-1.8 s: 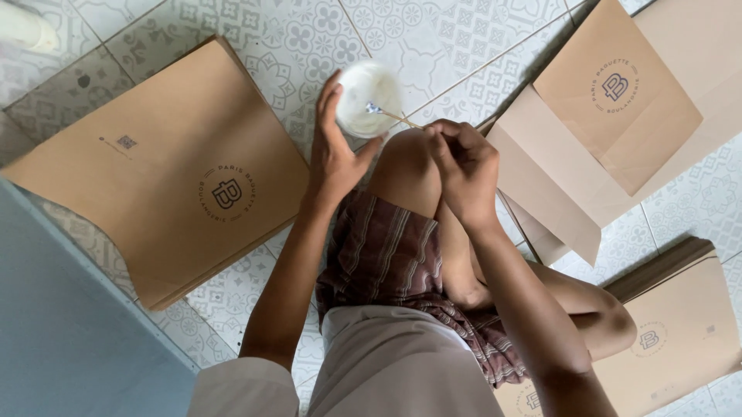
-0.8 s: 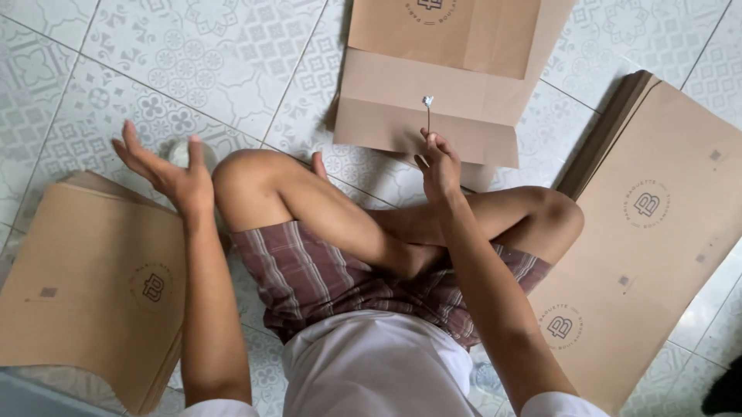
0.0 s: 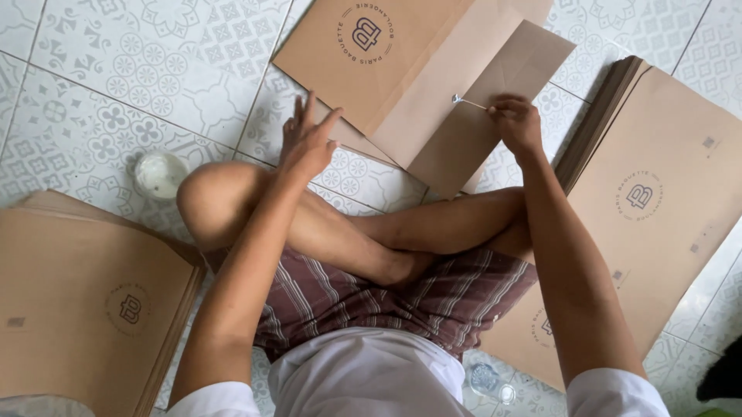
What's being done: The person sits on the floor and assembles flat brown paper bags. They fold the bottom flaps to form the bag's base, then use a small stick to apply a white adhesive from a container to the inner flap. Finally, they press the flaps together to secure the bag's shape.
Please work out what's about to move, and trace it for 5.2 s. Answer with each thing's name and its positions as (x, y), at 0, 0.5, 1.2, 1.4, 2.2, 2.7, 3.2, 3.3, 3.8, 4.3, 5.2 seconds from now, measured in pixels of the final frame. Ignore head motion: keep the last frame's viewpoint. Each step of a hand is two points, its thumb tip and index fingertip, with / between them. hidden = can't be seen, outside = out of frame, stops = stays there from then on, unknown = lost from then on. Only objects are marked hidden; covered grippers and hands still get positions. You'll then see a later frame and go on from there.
thin glue stick with blue-white tip: (473, 104) (406, 107) (398, 116) (400, 118) (402, 115) (413, 96) (412, 98) (429, 81) (407, 105) (390, 123) (397, 119)
left hand: (336, 144)/(342, 111) (359, 111)/(349, 85) (361, 109)/(351, 82) stops
right hand: (487, 109)/(490, 104) (426, 110)/(424, 108) (419, 121)/(417, 118) (421, 126)/(418, 126) (422, 129)/(416, 127) (433, 111)/(428, 107) (432, 105)/(430, 108) (448, 92)/(443, 90) (424, 118)/(420, 113) (408, 133)/(411, 140) (416, 131)/(417, 132)

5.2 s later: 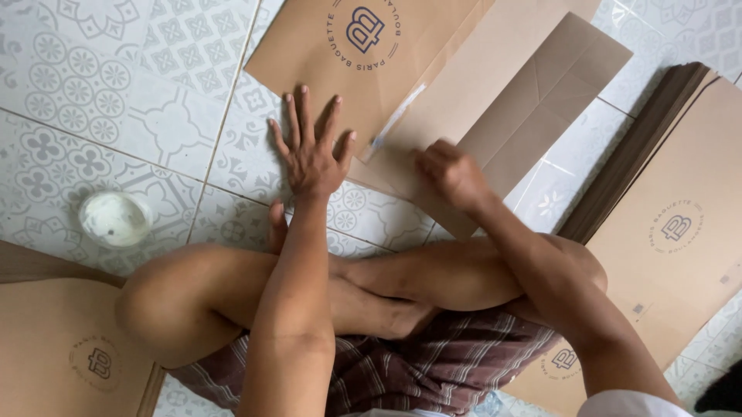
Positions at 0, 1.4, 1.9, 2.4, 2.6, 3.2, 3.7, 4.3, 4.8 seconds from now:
thin glue stick with blue-white tip: (397, 146) (461, 60) (444, 79) (437, 88) (454, 68) (436, 90) (422, 107) (405, 125) (388, 150)
right hand: (420, 162)/(421, 163) (483, 72)/(481, 80) (462, 96)/(466, 102) (457, 99)/(454, 100) (460, 93)/(464, 100) (451, 106)/(455, 110) (439, 124)/(444, 133) (422, 139)/(426, 144) (409, 169)/(407, 176)

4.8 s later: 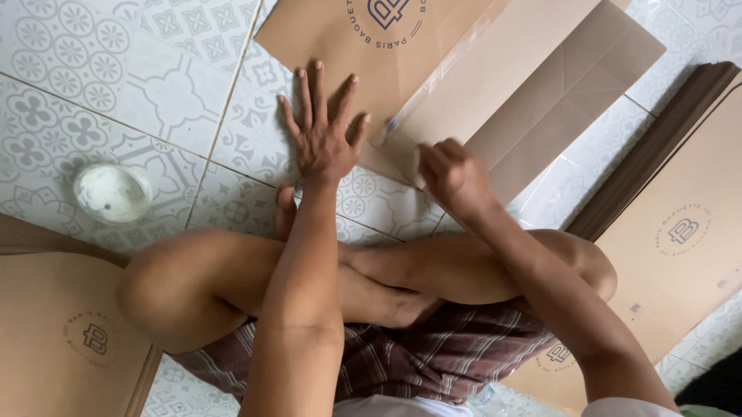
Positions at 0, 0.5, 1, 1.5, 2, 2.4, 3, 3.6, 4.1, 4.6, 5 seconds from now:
thin glue stick with blue-white tip: (406, 136) (395, 153) (406, 145) (417, 130) (482, 59) (525, 7) (484, 50) (499, 33) (492, 42) outside outside
right hand: (426, 157)/(424, 165) (414, 163)/(414, 167) (426, 163)/(427, 172) (441, 145)/(433, 143) (503, 76)/(500, 78) (552, 29)/(549, 50) (513, 58)/(505, 60) (521, 47)/(515, 52) (515, 54)/(511, 55) (547, 16)/(554, 36) (541, 16)/(545, 26)

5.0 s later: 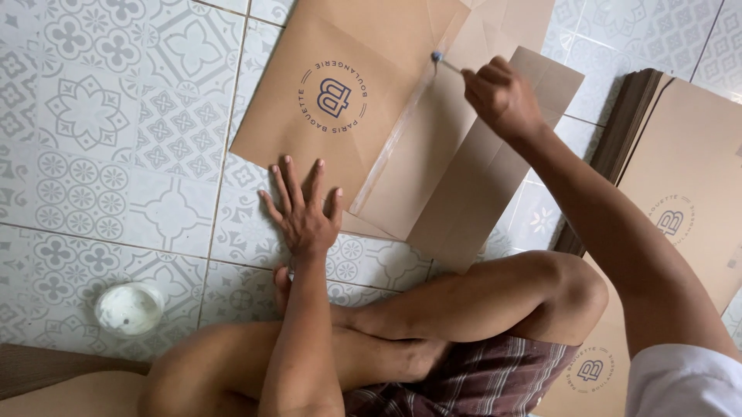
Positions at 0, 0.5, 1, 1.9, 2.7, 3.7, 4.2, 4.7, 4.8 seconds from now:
thin glue stick with blue-white tip: (451, 65) (462, 39) (460, 50) (319, 139) (131, 295) (130, 309) (105, 325) (208, 293) (268, 254)
left hand: (338, 188)/(319, 161) (338, 187)/(319, 160) (337, 188)/(319, 161) (335, 183)/(316, 159) (147, 348)/(60, 346) (161, 312)/(85, 312) (161, 315)/(91, 314) (114, 316)/(29, 312) (163, 275)/(102, 250)
right hand: (465, 76)/(470, 83) (487, 51)/(480, 55) (481, 61)/(475, 66) (352, 146)/(349, 138) (143, 284)/(148, 285) (138, 298)/(155, 298) (111, 314)/(128, 312) (235, 291)/(237, 293) (298, 256)/(296, 259)

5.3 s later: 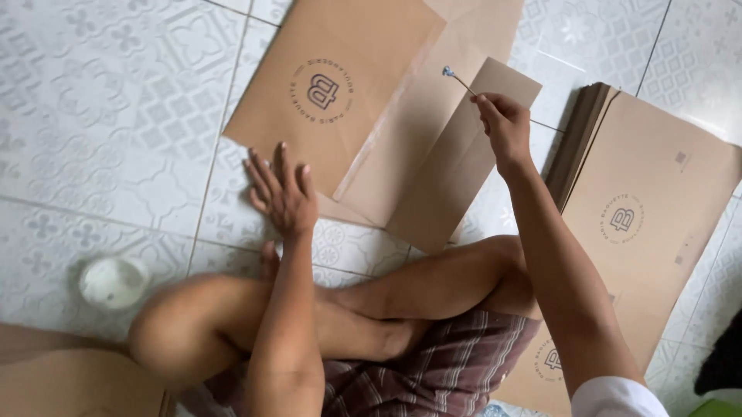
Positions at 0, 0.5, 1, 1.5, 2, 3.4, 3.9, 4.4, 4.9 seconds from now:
thin glue stick with blue-white tip: (461, 82) (450, 34) (442, 45) (446, 42) (457, 24) (460, 23) (455, 24) (456, 23) (455, 30)
right hand: (481, 98)/(470, 105) (467, 48)/(460, 52) (463, 53)/(459, 59) (470, 45)/(465, 51) (479, 30)/(473, 36) (484, 30)/(480, 41) (483, 31)/(478, 42) (483, 31)/(479, 42) (477, 34)/(475, 42)

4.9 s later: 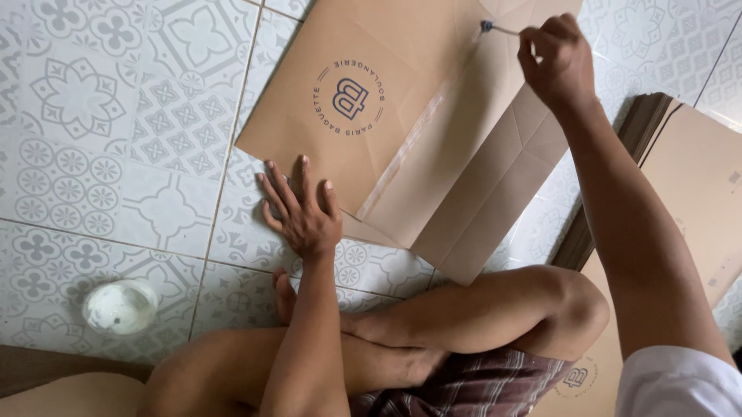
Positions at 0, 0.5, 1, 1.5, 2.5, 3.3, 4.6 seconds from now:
thin glue stick with blue-white tip: (504, 30) (489, 53) (482, 59) (491, 48) (481, 64) (447, 124) (491, 54)
right hand: (529, 38)/(527, 47) (514, 56)/(510, 65) (506, 63)/(506, 70) (519, 52)/(517, 64) (509, 69)/(504, 83) (463, 134)/(476, 149) (517, 61)/(519, 78)

